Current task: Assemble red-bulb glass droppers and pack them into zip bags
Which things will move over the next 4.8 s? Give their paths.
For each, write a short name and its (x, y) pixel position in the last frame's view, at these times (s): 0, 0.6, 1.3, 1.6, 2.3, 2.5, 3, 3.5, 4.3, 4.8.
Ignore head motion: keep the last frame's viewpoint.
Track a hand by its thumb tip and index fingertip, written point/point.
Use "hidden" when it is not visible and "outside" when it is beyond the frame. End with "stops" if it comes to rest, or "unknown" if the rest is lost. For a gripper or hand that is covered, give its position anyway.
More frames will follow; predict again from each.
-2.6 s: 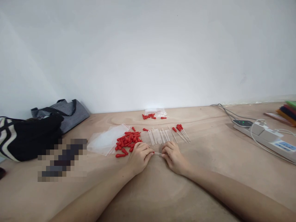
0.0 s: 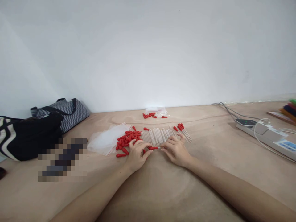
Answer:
red rubber bulb: (153, 148) (176, 127) stops
glass dropper tube: (163, 147) (183, 134) hidden hidden hidden hidden hidden hidden hidden hidden
red rubber bulb: hidden (147, 154) (152, 153) (154, 154) (151, 149) (151, 149) (149, 149) (151, 153) (153, 155) (151, 152)
glass dropper tube: hidden hidden hidden hidden (162, 147) (161, 149) (160, 149) (160, 151) (161, 154) (161, 151)
left hand: (152, 151)/(152, 148) (152, 159)/(146, 154) (149, 154)/(154, 153) (154, 154)/(156, 154) (151, 151)/(154, 150) (151, 150)/(154, 150) (150, 150)/(152, 151) (153, 154)/(153, 156) (155, 154)/(156, 156) (154, 153)/(154, 153)
right hand: (163, 148)/(162, 149) (180, 130)/(181, 133) (176, 134)/(178, 136) (178, 135)/(178, 138) (167, 148)/(163, 149) (166, 150)/(162, 150) (164, 152)/(158, 151) (167, 151)/(161, 152) (163, 152)/(162, 159) (165, 151)/(165, 153)

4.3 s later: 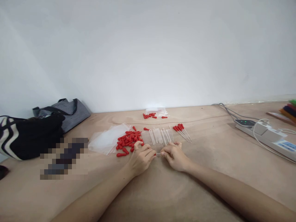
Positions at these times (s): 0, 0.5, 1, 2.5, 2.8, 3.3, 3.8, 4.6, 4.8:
red rubber bulb: (154, 154) (151, 152) (152, 152) (175, 129) hidden hidden hidden hidden hidden
red rubber bulb: hidden hidden hidden hidden (135, 148) (138, 148) (152, 155) (151, 154) (150, 154)
glass dropper tube: hidden hidden hidden hidden hidden hidden (174, 136) (166, 149) (166, 152)
left hand: (155, 154)/(156, 156) (154, 153)/(154, 152) (154, 152)/(155, 151) (143, 148)/(138, 143) (136, 149)/(135, 148) (137, 149)/(138, 150) (151, 156)/(153, 157) (150, 154)/(151, 155) (150, 154)/(151, 155)
right hand: (162, 152)/(161, 158) (164, 151)/(165, 153) (164, 151)/(165, 154) (174, 133)/(175, 136) (173, 133)/(173, 133) (172, 133)/(173, 133) (172, 131)/(174, 134) (174, 147)/(177, 150) (174, 151)/(178, 153)

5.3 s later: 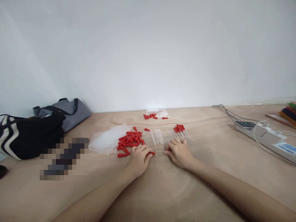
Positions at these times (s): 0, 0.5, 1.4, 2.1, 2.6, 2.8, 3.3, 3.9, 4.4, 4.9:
red rubber bulb: (152, 154) (150, 150) (153, 155) (154, 156) (153, 157) (153, 157) (177, 126) (178, 127) (177, 127) hidden
glass dropper tube: (165, 152) (161, 152) (162, 154) (162, 156) (161, 156) (162, 157) (182, 134) (183, 133) hidden hidden
left hand: (151, 153)/(153, 155) (150, 151)/(152, 152) (155, 155)/(155, 158) (156, 156)/(156, 157) (156, 157)/(156, 159) (157, 157)/(156, 158) (150, 153)/(152, 146) (150, 153)/(152, 150) (141, 146)/(139, 143) (144, 144)/(144, 145)
right hand: (166, 151)/(168, 152) (164, 153)/(162, 155) (164, 155)/(163, 158) (162, 154)/(162, 161) (161, 155)/(161, 163) (161, 154)/(161, 162) (181, 133)/(179, 133) (182, 132)/(182, 134) (177, 135)/(179, 139) (174, 137)/(175, 140)

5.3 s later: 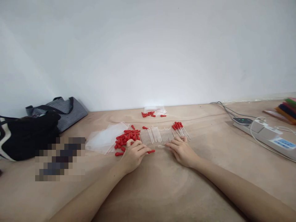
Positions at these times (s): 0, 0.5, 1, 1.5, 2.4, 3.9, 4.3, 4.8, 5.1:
red rubber bulb: (151, 152) (152, 152) (150, 150) (152, 153) (151, 153) (173, 127) hidden hidden hidden
glass dropper tube: (165, 147) (163, 151) (160, 152) (160, 153) (162, 152) hidden hidden hidden hidden
red rubber bulb: (145, 128) (145, 128) (145, 128) (145, 128) (145, 128) (145, 128) (145, 128) (149, 142) (150, 154)
glass dropper tube: hidden hidden hidden hidden hidden hidden hidden (167, 140) (165, 152)
left hand: (146, 151)/(151, 152) (153, 153)/(154, 154) (152, 151)/(152, 153) (153, 155)/(154, 156) (155, 155)/(154, 154) (141, 135)/(143, 135) (142, 128)/(145, 128) (146, 142)/(147, 142) (147, 156)/(149, 156)
right hand: (171, 148)/(165, 148) (167, 150)/(165, 152) (163, 154)/(159, 153) (162, 154)/(160, 156) (161, 152)/(160, 155) (174, 132)/(175, 135) (175, 134)/(174, 135) (170, 141)/(172, 142) (170, 153)/(171, 153)

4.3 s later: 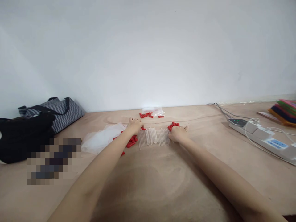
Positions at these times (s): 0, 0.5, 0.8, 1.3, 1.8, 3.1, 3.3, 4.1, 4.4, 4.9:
red rubber bulb: (143, 129) (146, 143) (147, 156) (148, 156) (148, 152) (149, 158) (149, 158) (147, 156) (164, 127) (168, 128)
glass dropper tube: hidden (164, 141) (163, 153) (162, 155) (159, 152) (158, 156) (158, 157) (157, 155) (171, 134) (172, 134)
left hand: (140, 129)/(143, 129) (144, 143)/(145, 143) (144, 157)/(146, 157) (149, 156)/(151, 156) (148, 154)/(149, 154) (151, 158)/(152, 160) (151, 158)/(152, 160) (150, 155)/(150, 156) (146, 153)/(146, 141) (144, 152)/(145, 150)
right hand: (172, 134)/(172, 136) (168, 142)/(169, 143) (167, 154)/(168, 154) (162, 154)/(161, 156) (160, 152)/(160, 154) (160, 156)/(157, 158) (158, 156)/(157, 159) (159, 155)/(159, 157) (171, 136)/(171, 139) (172, 133)/(171, 133)

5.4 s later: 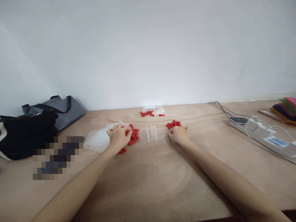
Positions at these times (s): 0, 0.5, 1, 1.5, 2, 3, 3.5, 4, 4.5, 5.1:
red rubber bulb: (131, 126) (132, 125) (148, 151) (149, 153) (149, 151) (148, 150) (149, 152) stops
glass dropper tube: hidden hidden (166, 141) (162, 151) (162, 148) (159, 150) (158, 152) stops
left hand: (132, 131)/(131, 133) (131, 125)/(132, 126) (147, 152)/(148, 152) (149, 154)/(151, 152) (150, 152)/(151, 153) (149, 150)/(150, 152) (150, 154)/(151, 156) stops
right hand: (171, 133)/(173, 136) (171, 132)/(170, 133) (170, 141)/(169, 143) (166, 152)/(166, 153) (164, 148)/(164, 150) (160, 151)/(157, 152) (162, 152)/(158, 154) (159, 153)/(158, 156) (158, 153)/(158, 159) (158, 152)/(157, 159)

